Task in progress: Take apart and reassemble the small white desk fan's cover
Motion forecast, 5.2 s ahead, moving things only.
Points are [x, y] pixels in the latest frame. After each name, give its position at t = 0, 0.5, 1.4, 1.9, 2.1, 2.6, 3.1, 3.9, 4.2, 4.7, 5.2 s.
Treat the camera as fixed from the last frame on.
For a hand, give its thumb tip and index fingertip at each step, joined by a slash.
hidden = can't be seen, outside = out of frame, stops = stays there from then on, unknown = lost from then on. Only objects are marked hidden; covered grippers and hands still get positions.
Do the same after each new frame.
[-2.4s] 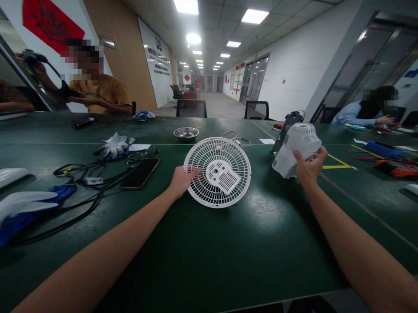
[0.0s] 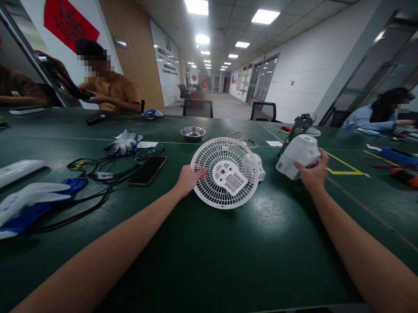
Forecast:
round white fan grille with motor: [225, 173] [225, 173] [227, 172] [229, 177] [219, 191] [218, 191] [218, 192] [217, 198] [216, 202] [218, 200] [219, 199]
small white vented motor cover: [256, 168] [256, 168] [256, 168] [256, 168] [256, 168] [255, 164] [251, 163] [231, 178] stops
left hand: [207, 169]/[207, 169] [207, 169]/[207, 169] [206, 166]/[205, 168] [191, 155]/[206, 169] [204, 166]/[209, 172] [205, 169]/[208, 170] [202, 165]/[203, 165] [223, 190]/[224, 170] [222, 192]/[222, 175] [221, 190]/[224, 172] [224, 189]/[224, 171]
right hand: [294, 164]/[319, 149] [262, 167]/[267, 159] [245, 173]/[236, 176] unknown

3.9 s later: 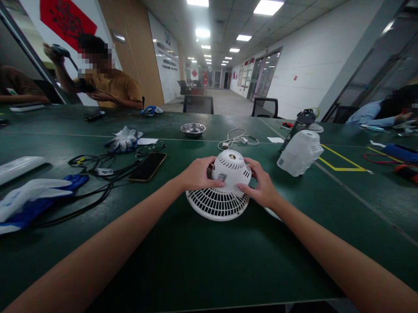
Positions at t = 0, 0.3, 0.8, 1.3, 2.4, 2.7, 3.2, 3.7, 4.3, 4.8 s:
round white fan grille with motor: [217, 194] [217, 198] [219, 196] [219, 195] [226, 190] [227, 192] [226, 192] [226, 189] [225, 184] [225, 184]
left hand: [224, 186]/[224, 166] [223, 187]/[223, 171] [222, 186]/[225, 168] [224, 185]/[224, 167] [226, 192]/[223, 148] [227, 191]/[227, 152] [228, 193]/[229, 155] [230, 186]/[226, 151] [206, 161]/[205, 164] [203, 160]/[204, 163]
right hand: [238, 185]/[242, 159] [239, 185]/[241, 159] [239, 184]/[242, 158] [236, 186]/[242, 158] [241, 190]/[241, 158] [241, 192]/[239, 157] [241, 192]/[240, 161] [236, 184]/[243, 156] [247, 181]/[241, 155] [238, 186]/[249, 150]

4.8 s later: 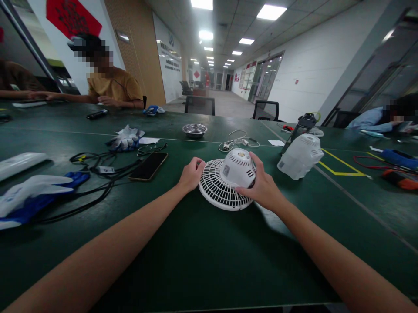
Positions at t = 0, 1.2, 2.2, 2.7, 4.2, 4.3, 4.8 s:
round white fan grille with motor: [225, 185] [233, 175] [225, 171] stops
small white vented motor cover: [238, 170] [268, 157] [253, 161] stops
large white plastic fan housing: [300, 156] [300, 156] [305, 151] [280, 150] [303, 151] [304, 148] [296, 158]
left hand: [204, 161]/[204, 164] [214, 170]/[213, 169] [210, 168]/[208, 167] stops
right hand: [238, 188]/[250, 152] [263, 166]/[276, 151] [291, 165]/[312, 162] [269, 162]/[287, 157] [301, 156]/[327, 146] [299, 155]/[327, 145] [252, 172]/[261, 164]

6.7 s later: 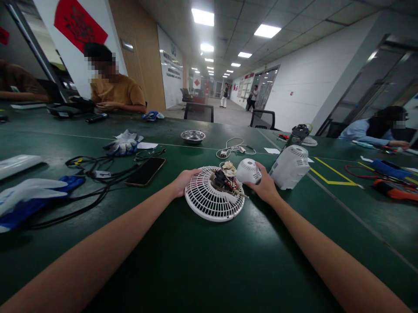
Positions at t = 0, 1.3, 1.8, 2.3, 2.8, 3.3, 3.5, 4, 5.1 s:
round white fan grille with motor: [215, 193] [213, 206] [214, 208] [214, 207] [221, 201] [220, 202] [221, 202] [223, 202] [217, 193]
small white vented motor cover: [248, 172] [228, 181] [229, 182] [228, 181] [229, 181] [230, 182] [230, 182] [234, 182] [234, 174]
left hand: [203, 170]/[206, 172] [221, 197]/[221, 179] [219, 197]/[222, 180] [220, 197]/[224, 175] [221, 206]/[223, 158] [227, 204]/[226, 161] [228, 206]/[226, 163] [232, 197]/[231, 166] [193, 155]/[201, 168]
right hand: [248, 181]/[256, 163] [234, 194]/[238, 166] [232, 196]/[237, 166] [229, 197]/[236, 165] [236, 201]/[238, 168] [239, 204]/[236, 171] [239, 205]/[236, 172] [236, 196]/[240, 168] [237, 192]/[245, 165]

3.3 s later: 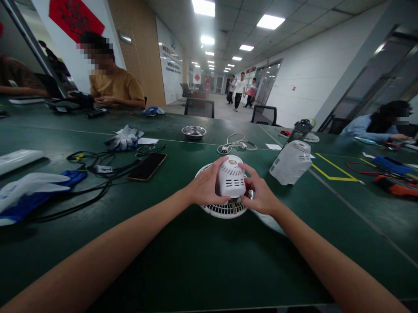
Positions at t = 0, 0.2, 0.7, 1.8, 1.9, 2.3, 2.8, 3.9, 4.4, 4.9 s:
round white fan grille with motor: [221, 197] [222, 196] [225, 197] [218, 188] [226, 176] [227, 174] [232, 182] [223, 177] stops
small white vented motor cover: [231, 177] [232, 177] [232, 175] [233, 166] [242, 157] [242, 171] [257, 164] [261, 166] stops
large white plastic fan housing: [291, 163] [291, 163] [291, 163] [291, 163] [291, 163] [291, 163] [291, 163] [298, 156] [274, 155] [297, 159]
left hand: [228, 199]/[228, 156] [229, 200]/[228, 158] [233, 192]/[232, 161] [194, 150]/[202, 164] [193, 146]/[201, 160] [209, 161]/[209, 164] [214, 167]/[212, 169] [208, 168]/[207, 168] stops
right hand: [240, 198]/[237, 166] [240, 199]/[237, 167] [237, 190]/[242, 163] [238, 187]/[246, 160] [248, 173]/[247, 163] [250, 171]/[235, 177] [257, 171]/[264, 157] [286, 163]/[307, 161] [264, 162]/[280, 157] [293, 162]/[314, 157]

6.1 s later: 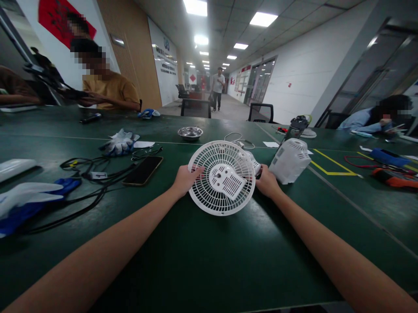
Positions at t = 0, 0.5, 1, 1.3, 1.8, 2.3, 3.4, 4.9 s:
round white fan grille with motor: [221, 178] [220, 177] [220, 185] [215, 191] [215, 190] [215, 190] [212, 205] [221, 193]
small white vented motor cover: [250, 165] [250, 165] [250, 165] [250, 165] [251, 161] [227, 169] [220, 179] [219, 177]
left hand: [204, 167]/[204, 170] [201, 164]/[200, 168] [191, 156]/[203, 171] [202, 170]/[205, 171] [202, 170]/[206, 171] [202, 167]/[203, 169] [216, 186]/[216, 171] [218, 197]/[224, 159]
right hand: [247, 176]/[257, 166] [240, 174]/[229, 178] [241, 183]/[248, 164] [237, 186]/[239, 169] [253, 166]/[256, 159] [234, 183]/[245, 162] [231, 191]/[233, 166] [234, 197]/[232, 164]

